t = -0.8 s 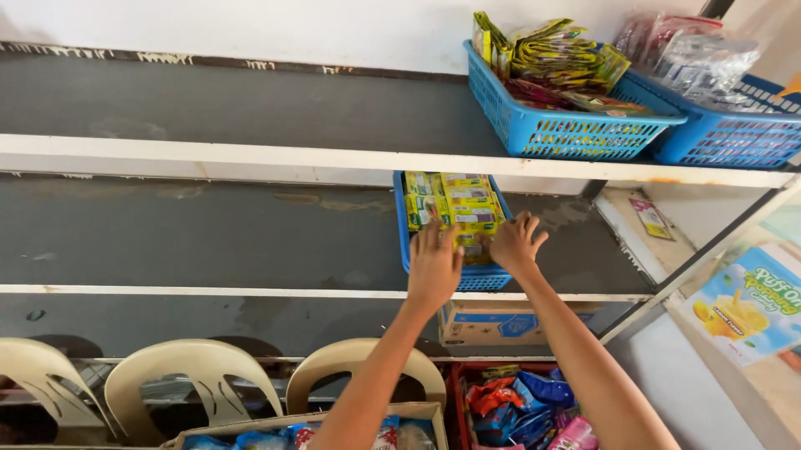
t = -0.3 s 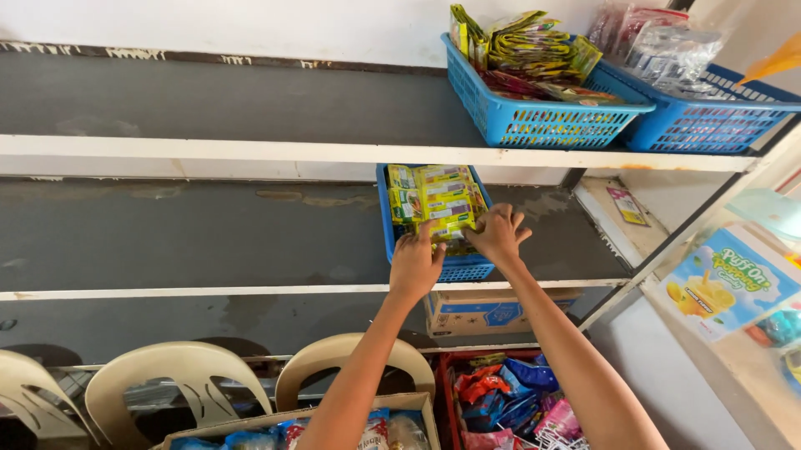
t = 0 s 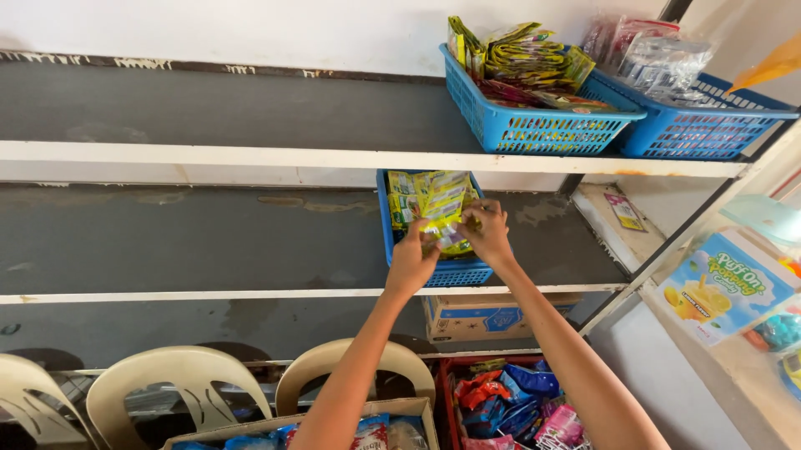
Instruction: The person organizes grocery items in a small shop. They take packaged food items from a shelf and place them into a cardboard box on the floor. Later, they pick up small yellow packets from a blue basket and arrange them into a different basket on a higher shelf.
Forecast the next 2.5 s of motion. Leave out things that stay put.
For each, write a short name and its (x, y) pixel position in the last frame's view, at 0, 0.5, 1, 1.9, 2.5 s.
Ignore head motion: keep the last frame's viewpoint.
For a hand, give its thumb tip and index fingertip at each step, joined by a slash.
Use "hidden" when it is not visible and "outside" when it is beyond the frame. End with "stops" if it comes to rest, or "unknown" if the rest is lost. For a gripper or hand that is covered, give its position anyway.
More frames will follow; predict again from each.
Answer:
strip of yellow seasoning packets: (444, 207) (436, 225) (445, 195) (412, 128) (446, 113)
left hand: (439, 244)/(428, 220) (430, 229)/(422, 202) (445, 173)/(438, 159) outside (392, 17)/(409, 30)
right hand: (456, 226)/(467, 223) (455, 213)/(463, 213) (466, 189)/(491, 152) (448, 245)/(461, 210) (498, 152)/(521, 104)

